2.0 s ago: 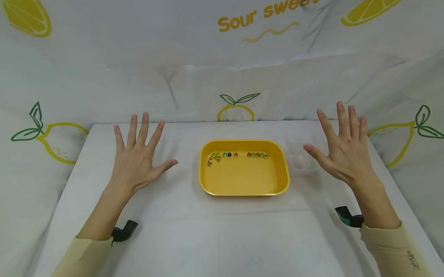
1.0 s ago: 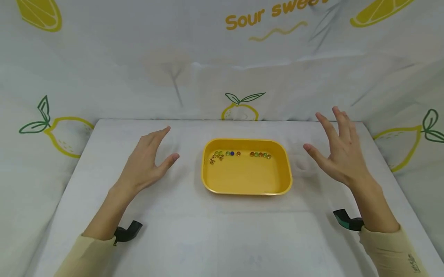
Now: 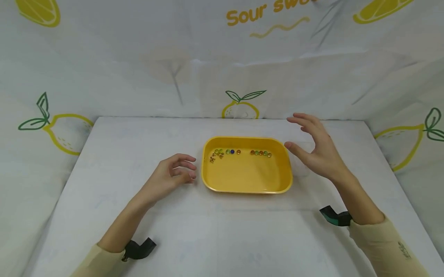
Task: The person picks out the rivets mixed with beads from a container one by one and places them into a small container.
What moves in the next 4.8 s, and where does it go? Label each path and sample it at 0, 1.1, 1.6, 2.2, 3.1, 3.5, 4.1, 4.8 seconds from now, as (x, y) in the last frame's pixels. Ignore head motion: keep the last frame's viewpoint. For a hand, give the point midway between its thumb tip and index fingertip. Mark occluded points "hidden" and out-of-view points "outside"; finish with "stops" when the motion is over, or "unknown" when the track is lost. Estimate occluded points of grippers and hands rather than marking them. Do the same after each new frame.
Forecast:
left hand: (198, 168) (206, 177) stops
right hand: (292, 134) (255, 140) (244, 144) (233, 148) (228, 156) stops

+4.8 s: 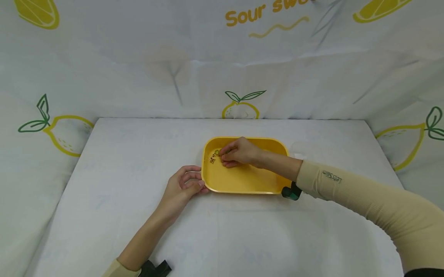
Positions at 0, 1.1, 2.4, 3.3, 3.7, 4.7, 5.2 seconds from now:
small metal rivet: hidden hidden hidden (239, 147) (253, 142) (292, 137) (302, 141)
right hand: (226, 158) (230, 160) (234, 151) (246, 147) (259, 144) (300, 140) (311, 144)

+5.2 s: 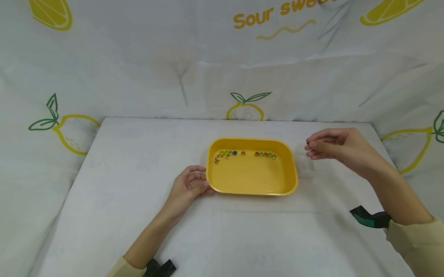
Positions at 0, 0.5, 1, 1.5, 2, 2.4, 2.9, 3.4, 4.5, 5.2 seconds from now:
small metal rivet: (307, 142) (310, 144) (311, 149) (313, 152) (314, 154) (313, 167) stops
right hand: (317, 146) (320, 148) (320, 150) (321, 153) (322, 154) (324, 154) (323, 153) (317, 151) (287, 147) (267, 148)

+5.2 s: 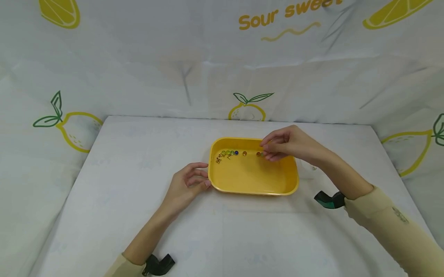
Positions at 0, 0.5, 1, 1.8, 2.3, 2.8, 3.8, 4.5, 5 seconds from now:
right hand: (269, 148) (257, 150) (247, 151) (233, 152) (227, 156) (222, 157) (223, 161) stops

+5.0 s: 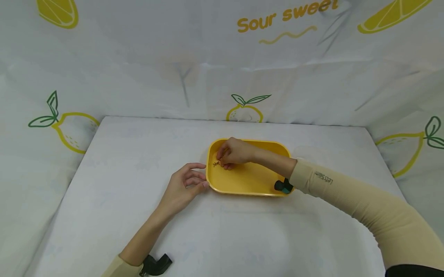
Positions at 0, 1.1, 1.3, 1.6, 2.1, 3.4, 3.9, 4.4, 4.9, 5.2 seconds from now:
small metal rivet: (219, 162) (218, 162) hidden hidden hidden (229, 150) (239, 147) (252, 142) (273, 141) (285, 143)
right hand: (224, 162) (224, 164) (225, 164) (226, 164) (228, 160) (236, 151) (246, 148) (260, 143) (281, 143) (293, 144)

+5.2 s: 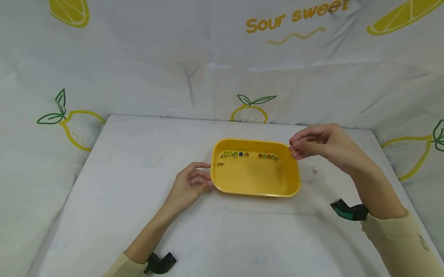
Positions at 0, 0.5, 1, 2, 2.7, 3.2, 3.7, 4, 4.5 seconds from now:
small metal rivet: (291, 144) (306, 147) (314, 149) (314, 156) (311, 162) stops
right hand: (299, 145) (315, 150) (324, 151) (324, 155) (322, 155) (321, 154) (320, 152) (314, 148) (292, 145)

